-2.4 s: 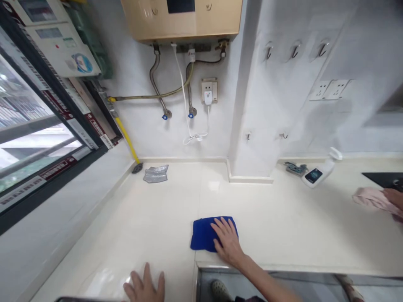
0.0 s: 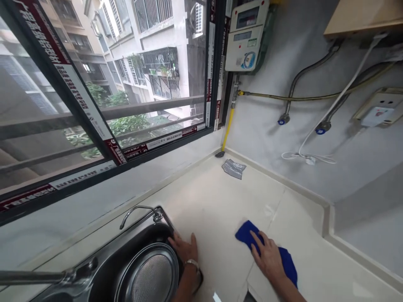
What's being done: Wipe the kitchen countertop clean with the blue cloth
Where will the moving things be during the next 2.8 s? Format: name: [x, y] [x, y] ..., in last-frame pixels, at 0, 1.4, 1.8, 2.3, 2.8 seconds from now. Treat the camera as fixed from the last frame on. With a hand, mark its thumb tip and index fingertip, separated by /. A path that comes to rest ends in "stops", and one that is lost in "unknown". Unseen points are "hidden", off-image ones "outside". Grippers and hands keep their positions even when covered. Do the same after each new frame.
blue cloth: [266, 251] [195, 183] [203, 215] [242, 258] [243, 262]
left hand: [190, 234]/[174, 233] [179, 228]/[166, 229] [177, 224]/[168, 224] [177, 231]/[172, 227] [188, 282]/[190, 273]
right hand: [253, 245]/[250, 232] [183, 185]/[184, 180] [197, 224]/[188, 216] [240, 259]/[231, 246] [243, 256]/[243, 252]

